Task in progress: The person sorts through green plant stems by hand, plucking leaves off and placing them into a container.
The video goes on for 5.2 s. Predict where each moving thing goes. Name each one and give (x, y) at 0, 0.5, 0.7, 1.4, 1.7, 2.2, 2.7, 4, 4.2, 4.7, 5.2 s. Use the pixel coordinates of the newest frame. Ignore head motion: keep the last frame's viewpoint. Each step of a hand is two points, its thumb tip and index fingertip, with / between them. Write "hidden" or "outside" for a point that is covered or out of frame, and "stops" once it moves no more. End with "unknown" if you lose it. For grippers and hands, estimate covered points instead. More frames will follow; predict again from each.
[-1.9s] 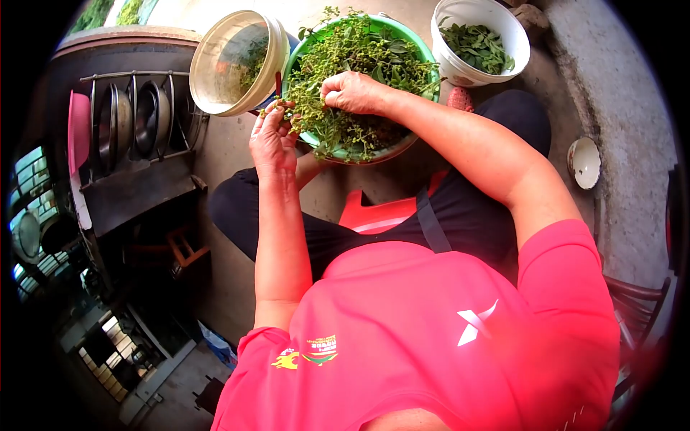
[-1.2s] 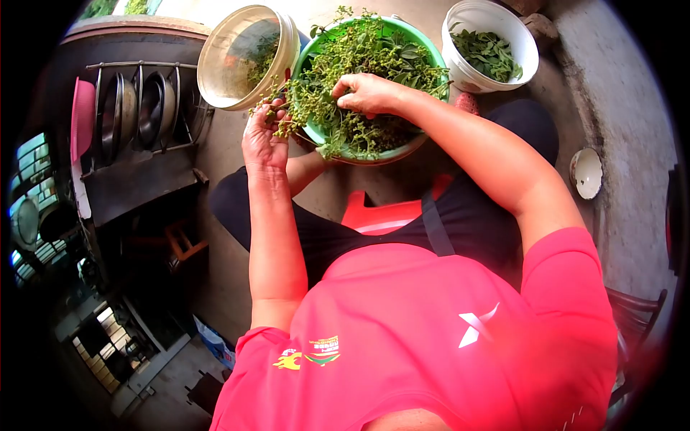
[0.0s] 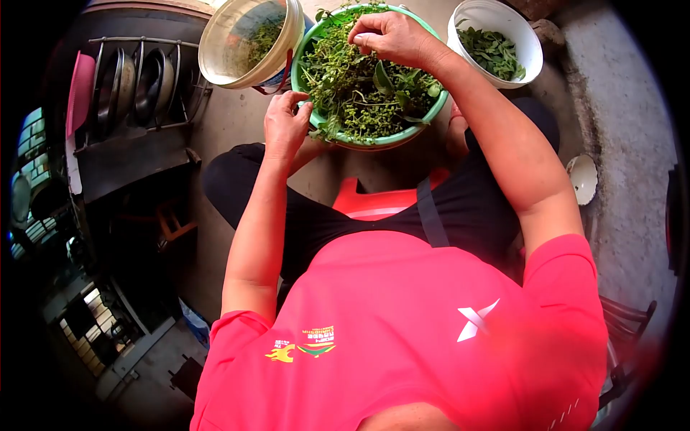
long thin leafy stem: hidden (326, 54) (335, 28) (316, 47) outside outside hidden hidden hidden hidden hidden
left hand: (309, 105)/(304, 99) (286, 90)/(294, 88) (279, 80)/(288, 75) (274, 60)/(277, 46) (326, 86)/(320, 70) (320, 105)/(319, 87) (292, 41)/(295, 35) (297, 32)/(302, 31) (306, 32)/(308, 30) (315, 33)/(322, 33) (306, 33)/(317, 28)
right hand: (355, 39)/(353, 42) (356, 52)/(350, 52) (347, 42)/(342, 31) (335, 39)/(328, 49) outside outside (395, 38)/(399, 15) (354, 36)/(355, 32) (355, 42)/(353, 32) (359, 33)/(356, 33) (327, 40)/(323, 37)

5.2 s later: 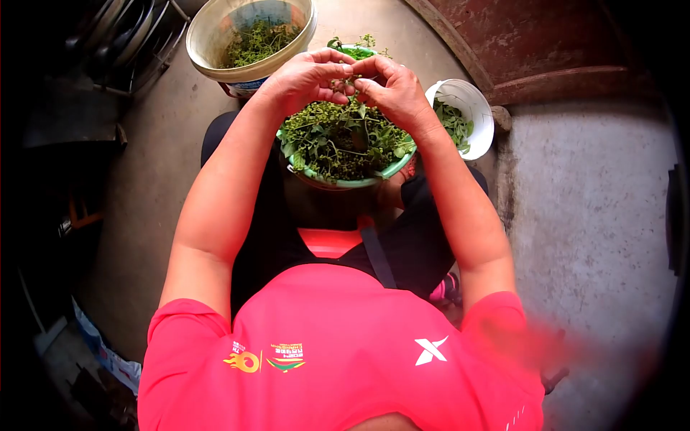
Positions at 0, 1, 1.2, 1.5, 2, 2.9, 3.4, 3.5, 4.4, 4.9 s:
large bunch of green peppercorns: hidden (356, 83) (362, 84) (370, 81) (370, 62) (374, 74) (355, 53) (356, 52) (359, 58) (360, 56)
left hand: (349, 65)/(354, 64) (337, 55)/(334, 59) (331, 51)/(331, 53) (345, 65)/(354, 62) (360, 80)/(358, 71) (344, 72)/(338, 72) (334, 59)/(327, 56) (335, 58)/(326, 56) (334, 63)/(333, 63) (334, 63)/(325, 58)
right hand: (361, 82)/(355, 75) (380, 90)/(382, 85) (387, 86)/(388, 83) (392, 72)/(389, 70) (392, 45)/(387, 42) (424, 79)/(419, 64) (426, 69)/(417, 56) (416, 75)/(410, 61) (347, 89)/(372, 83) (384, 87)/(386, 86)

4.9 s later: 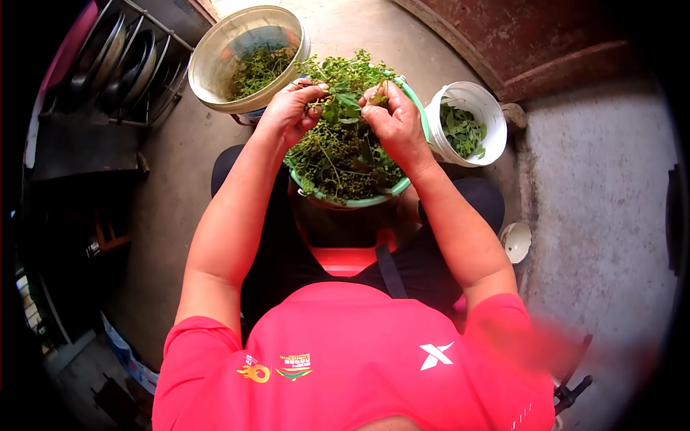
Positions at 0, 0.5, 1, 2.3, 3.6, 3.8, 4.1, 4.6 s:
large bunch of green peppercorns: (345, 78) (347, 76) (336, 82) (330, 82) (329, 78) (332, 78) (337, 76) (333, 66)
small bunch of green leaves: (350, 103) (362, 105) (430, 79) (360, 115) (380, 95) hidden hidden hidden
left hand: (323, 87)/(314, 83) (332, 87)/(324, 85) (319, 86)/(307, 81) (308, 85)/(309, 83) (306, 76)/(304, 77) (308, 75)/(308, 77) (313, 79)/(310, 78) (312, 76)/(332, 74)
right hand: (371, 107)/(374, 105) (343, 102)/(357, 90) (433, 75)/(429, 80) (370, 117)/(375, 123) (361, 111)/(360, 106) (361, 111)/(363, 105) (367, 101)/(367, 107) (358, 111)/(355, 117)

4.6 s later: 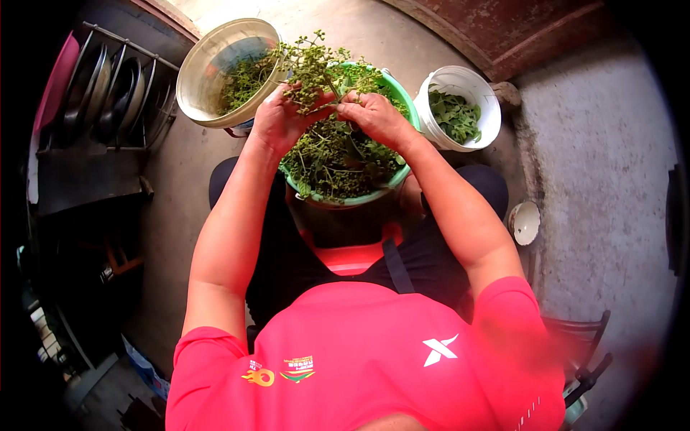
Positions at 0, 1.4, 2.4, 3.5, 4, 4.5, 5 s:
large bunch of green peppercorns: (308, 69) (316, 73) (296, 72) (224, 68) hidden hidden hidden
handful of broad green leaves: hidden hidden hidden (343, 95) (343, 95) (352, 94) (381, 71)
left hand: (290, 81)/(309, 77) (305, 86)/(317, 90) (294, 85)/(293, 86) (218, 74)/(210, 70) (319, 91)/(317, 85) (320, 109)/(315, 101) (321, 116)/(319, 113)
right hand: (340, 109)/(339, 115) (334, 118)/(337, 122) (442, 50)/(434, 60) (406, 73)/(402, 74) (351, 117)/(338, 83) (359, 85)/(355, 83) (392, 56)/(382, 59)

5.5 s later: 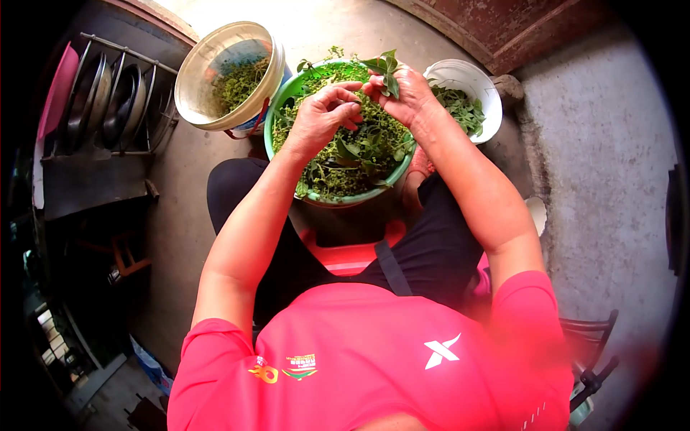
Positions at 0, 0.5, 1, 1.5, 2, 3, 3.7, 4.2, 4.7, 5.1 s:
handful of broad green leaves: (385, 72) (404, 59) (358, 89) (377, 86) (383, 82) (401, 69) (421, 62) (422, 60) (418, 63) (414, 66)
small cluster of green peppercorns: hidden hidden hidden (330, 103) (324, 104) (278, 93) (271, 59) (266, 58) hidden hidden
left hand: (356, 105)/(359, 103) (341, 98)/(343, 99) (326, 88)/(338, 89) (327, 94)/(326, 90) (319, 93)/(318, 88) (267, 81)/(277, 72) (262, 62)/(255, 54) (268, 63)/(265, 51) (248, 67)/(243, 67) (349, 119)/(358, 92)
right hand: (383, 60)/(375, 60) (402, 36)/(392, 40) (343, 91)/(351, 78) (369, 77)/(366, 75) (368, 65)/(372, 73) (398, 50)/(391, 58) (422, 44)/(410, 51) (422, 43)/(412, 50) (418, 45)/(409, 53) (412, 48)/(404, 56)

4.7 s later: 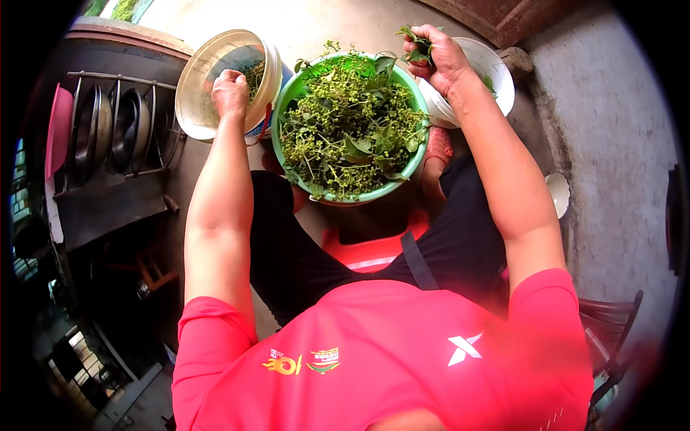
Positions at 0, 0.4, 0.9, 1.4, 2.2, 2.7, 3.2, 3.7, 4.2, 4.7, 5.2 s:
handful of broad green leaves: (417, 47) (414, 51) (405, 56) (383, 87) (372, 70) (375, 60) (349, 101) (433, 32) hidden hidden hidden
branching bunch of green peppercorns: hidden hidden (298, 91) (274, 104) (282, 105) (294, 105) (311, 103) (292, 117) (321, 152) (312, 148) (301, 126)
left hand: (243, 75)/(239, 76) (355, 115)/(360, 86) (299, 97)/(297, 88) (270, 99)/(270, 95) (270, 94)/(277, 92) (293, 98)/(289, 91) (314, 92)/(308, 86) (283, 101)/(284, 93) (304, 149)/(308, 137) (288, 148)/(290, 138) (271, 127)/(270, 116)
right hand: (414, 28)/(406, 38) (408, 33)/(401, 42) (399, 34)/(393, 46) (374, 84)/(362, 82) (353, 70)/(352, 74) (349, 65)/(347, 64) (342, 104)/(331, 98) (429, 32)/(432, 29) (419, 54)/(413, 41) (335, 100)/(340, 94) (354, 74)/(356, 78)

